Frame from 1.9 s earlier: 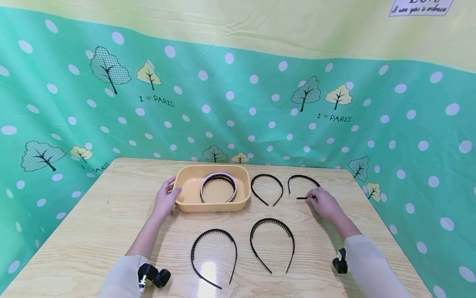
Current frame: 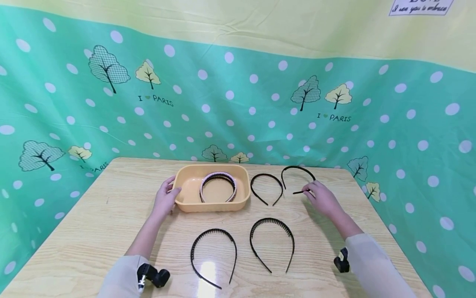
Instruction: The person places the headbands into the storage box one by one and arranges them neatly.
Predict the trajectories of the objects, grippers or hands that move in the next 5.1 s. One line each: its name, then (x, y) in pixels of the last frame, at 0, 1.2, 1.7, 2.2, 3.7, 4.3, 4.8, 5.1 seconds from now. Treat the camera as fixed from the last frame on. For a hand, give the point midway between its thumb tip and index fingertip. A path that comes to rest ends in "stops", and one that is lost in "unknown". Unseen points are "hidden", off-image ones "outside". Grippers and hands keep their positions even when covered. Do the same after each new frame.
thin black headband: (298, 179) (295, 178) (291, 177) (288, 175) (278, 173) (274, 172) (268, 172) (265, 172)
right hand: (303, 194) (300, 193) (296, 192) (292, 190) (283, 187) (278, 186) (273, 186) (270, 186)

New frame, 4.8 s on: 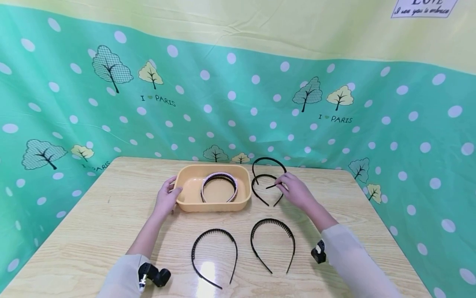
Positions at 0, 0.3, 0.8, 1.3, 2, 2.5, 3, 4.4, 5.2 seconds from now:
thin black headband: (269, 172) (266, 173) (262, 173) (257, 173) (249, 172) (243, 174) (239, 176) (223, 182) (220, 185)
right hand: (274, 186) (271, 187) (268, 187) (263, 186) (255, 186) (250, 188) (245, 189) (230, 196) (227, 198)

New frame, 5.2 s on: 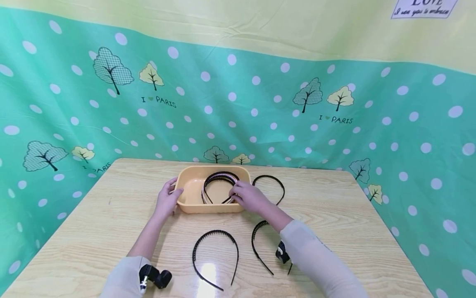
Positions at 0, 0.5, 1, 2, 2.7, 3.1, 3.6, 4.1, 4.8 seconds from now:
right hand: (228, 199) (227, 199) (228, 197) (242, 181) (258, 175) (269, 175) (276, 176) (280, 179) (279, 184)

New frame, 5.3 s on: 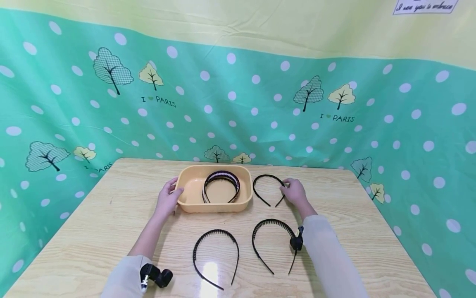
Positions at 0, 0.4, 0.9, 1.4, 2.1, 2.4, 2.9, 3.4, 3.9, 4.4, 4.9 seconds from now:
thin black headband: (269, 190) (270, 191) (272, 192) (274, 187) (273, 180) (271, 178) (267, 177) (261, 175) (253, 176) (248, 177) (242, 178)
right hand: (280, 185) (281, 185) (285, 185) (287, 183) (286, 177) (285, 175) (281, 174) (275, 173) (268, 173) (262, 174) (255, 174)

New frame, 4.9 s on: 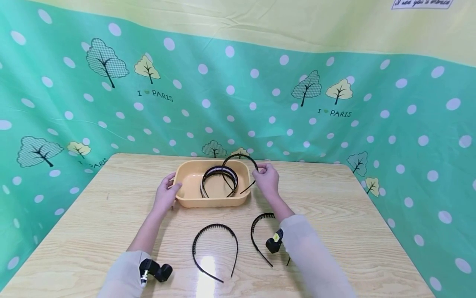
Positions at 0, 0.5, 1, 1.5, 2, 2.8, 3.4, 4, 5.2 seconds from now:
thin black headband: (240, 173) (233, 174) (229, 174) (224, 174) (221, 176) stops
right hand: (254, 170) (247, 170) (242, 170) (237, 170) (233, 172) (232, 172) (232, 172) (231, 172) (240, 172)

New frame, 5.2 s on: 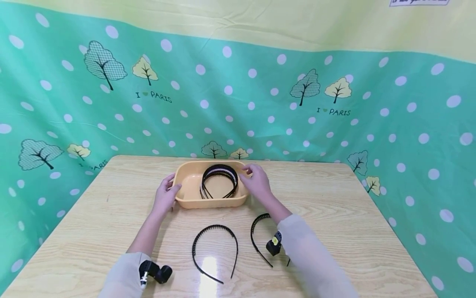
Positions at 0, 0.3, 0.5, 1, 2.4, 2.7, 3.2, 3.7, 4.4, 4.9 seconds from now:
right hand: (238, 173) (243, 175) (247, 176) (252, 181) (264, 201) (266, 208) (269, 214) (269, 217) stops

